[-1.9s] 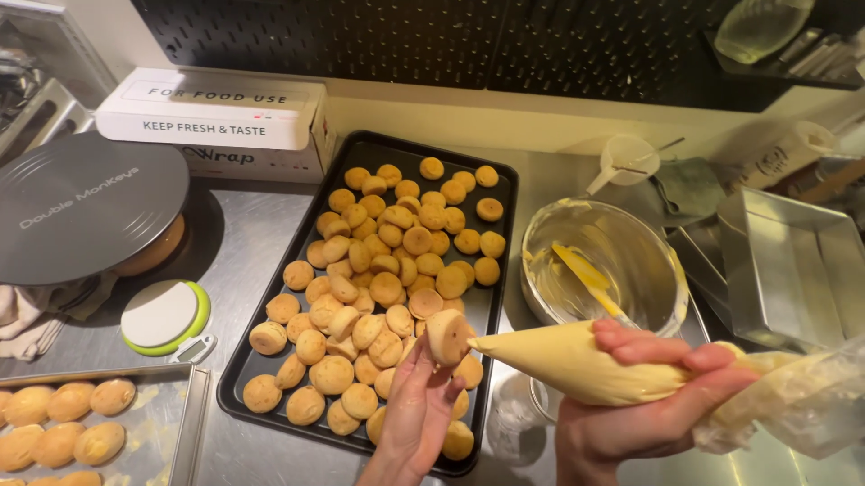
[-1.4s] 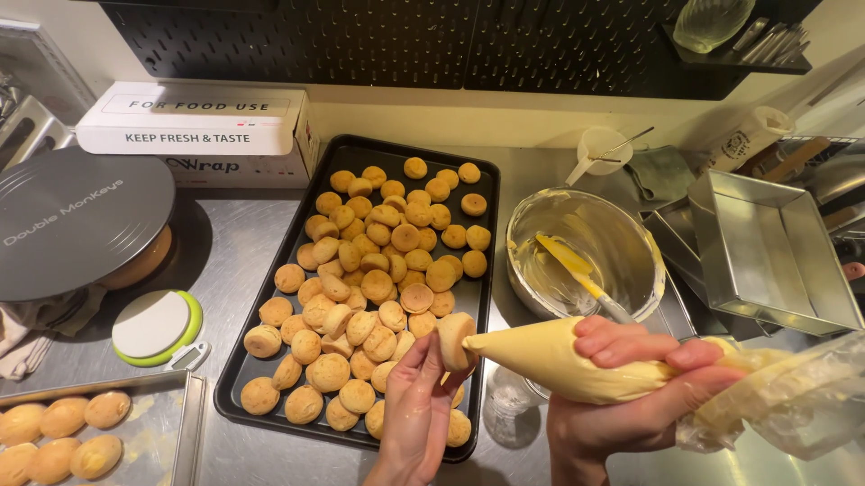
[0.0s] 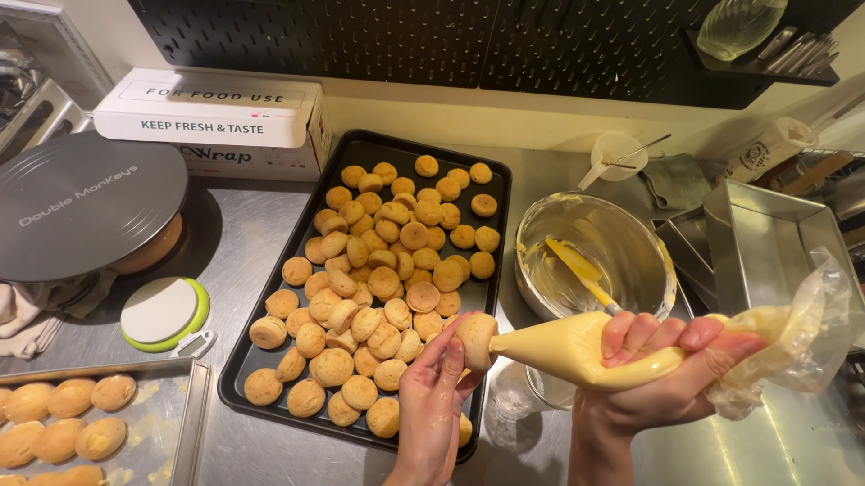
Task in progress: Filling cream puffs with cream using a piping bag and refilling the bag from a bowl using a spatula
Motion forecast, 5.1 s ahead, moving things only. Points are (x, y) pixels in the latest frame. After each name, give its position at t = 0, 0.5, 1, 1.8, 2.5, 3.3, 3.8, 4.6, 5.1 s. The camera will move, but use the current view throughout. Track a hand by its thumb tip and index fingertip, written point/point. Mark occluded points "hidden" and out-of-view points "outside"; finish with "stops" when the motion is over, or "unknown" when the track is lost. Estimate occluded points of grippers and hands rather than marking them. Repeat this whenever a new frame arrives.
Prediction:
piping bag of yellow cream: (629, 351) (633, 350) (562, 366) (253, 377) (236, 348) (265, 395) (295, 402) (307, 379) (423, 331)
golden cream puff: (477, 342) (478, 340) (439, 349) (184, 394) (15, 411) (155, 388) stops
left hand: (457, 342)/(471, 316) (457, 341)/(470, 314) (410, 338)/(434, 316) (146, 395)/(194, 351) outside/(47, 390) (152, 395)/(218, 379) (323, 330)/(380, 385) (319, 200)/(303, 273) (384, 228)/(411, 223)
right hand: (754, 344)/(684, 342) (758, 344)/(685, 336) (641, 360)/(591, 349) (299, 335)/(291, 339) (274, 298)/(257, 295) (240, 360)/(278, 313) (301, 365)/(338, 412) (273, 367)/(250, 440) (446, 294)/(446, 250)

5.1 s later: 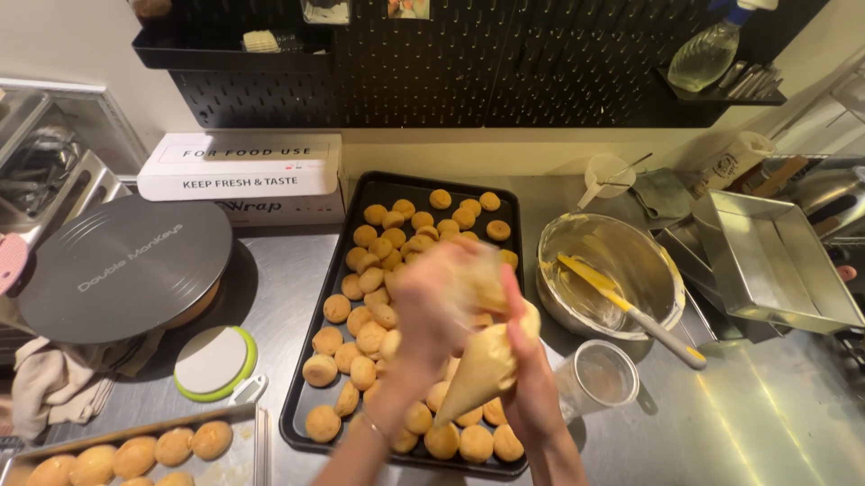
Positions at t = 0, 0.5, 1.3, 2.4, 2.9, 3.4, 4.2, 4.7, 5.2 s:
piping bag of yellow cream: (489, 351) (629, 332) (635, 326) (644, 336) (642, 339) (627, 337) (377, 444) outside outside
golden cream puff: hidden hidden hidden (414, 356) (413, 352) (424, 338) (274, 461) outside outside
golden cream puff: hidden hidden (410, 338) (384, 298) (377, 285) stops
left hand: (440, 263)/(462, 256) (542, 301)/(548, 303) (425, 344)/(408, 316) (405, 301)/(380, 281) (428, 360)/(415, 344) (444, 365)/(419, 328) (279, 454)/(302, 419) outside/(249, 465) outside/(222, 467)
right hand: (513, 315)/(500, 277) (664, 302)/(651, 310) (676, 296)/(665, 308) (688, 305)/(677, 316) (685, 307)/(672, 319) (675, 304)/(658, 320) (432, 418)/(401, 449) (315, 478)/outside (294, 427)/outside

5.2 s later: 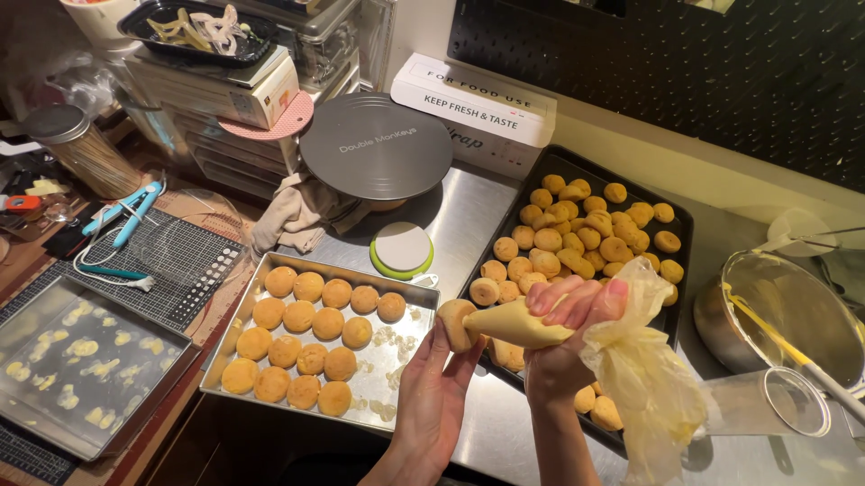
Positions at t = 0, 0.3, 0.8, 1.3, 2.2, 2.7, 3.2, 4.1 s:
piping bag of yellow cream: (551, 321) (556, 313) (572, 291) (578, 282) (546, 305) (534, 300) (539, 299) (763, 386)
golden cream puff: (457, 324) (460, 317) (479, 296) (487, 286) (466, 314) (449, 307) (436, 306) (390, 332)
left hand: (437, 323)/(457, 311) (439, 316)/(461, 304) (451, 297)/(474, 287) (462, 287)/(481, 277) (438, 299)/(466, 289) (427, 296)/(445, 277) (402, 295)/(439, 282) (403, 342)/(385, 314)
right hand: (618, 282)/(576, 331) (622, 274)/(572, 320) (639, 252)/(595, 298) (644, 247)/(602, 286) (602, 279)/(548, 307) (582, 276)/(542, 289) (597, 261)/(557, 282) outside/(813, 381)

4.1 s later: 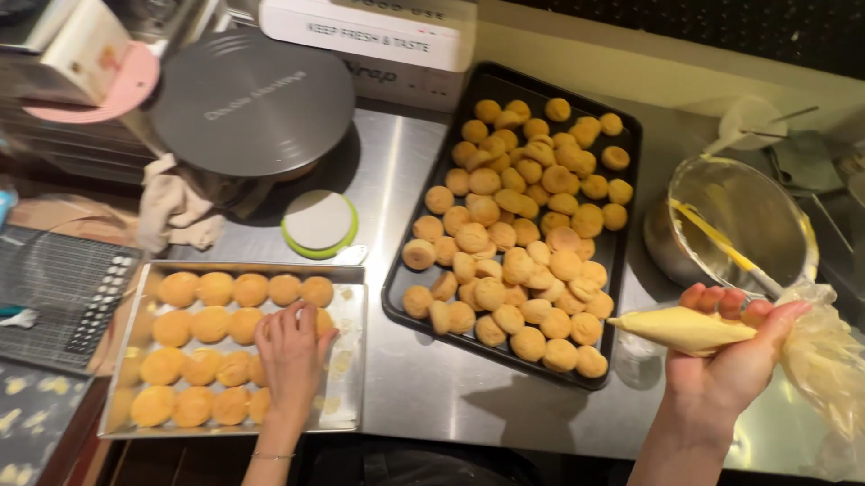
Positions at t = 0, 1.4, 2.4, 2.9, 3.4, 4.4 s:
piping bag of yellow cream: (703, 331) (608, 312) (592, 422) (589, 394) (607, 366) (558, 315)
golden cream puff: hidden (465, 312) (479, 362) (480, 351) (501, 343) (475, 309)
left hand: (339, 329)/(311, 305) (447, 317)/(462, 304) (458, 363)/(487, 349) (459, 352)/(485, 337) (479, 345)/(503, 326) (454, 295)/(480, 277)
right hand: (810, 308)/(753, 321) (722, 308)/(650, 291) outside/(636, 441) (725, 438)/(635, 400) (742, 379)/(657, 365) (653, 309)/(605, 292)

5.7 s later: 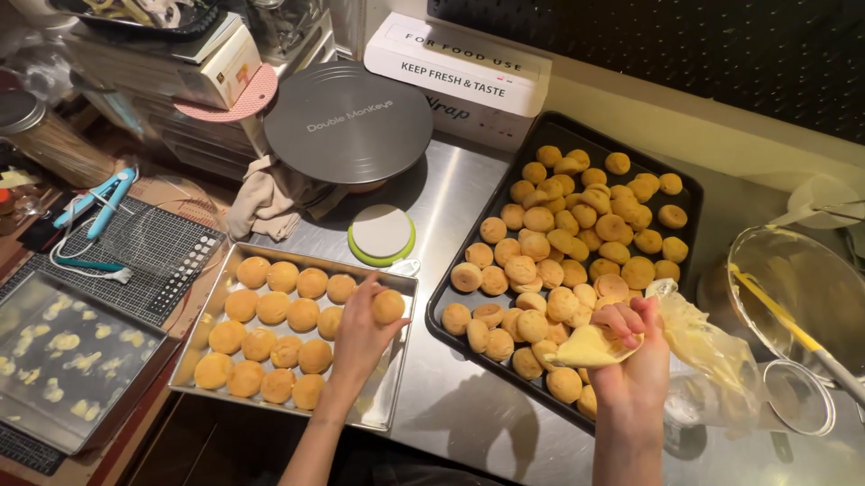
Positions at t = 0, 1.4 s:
right hand: (652, 297)/(647, 313) (662, 314)/(655, 313)

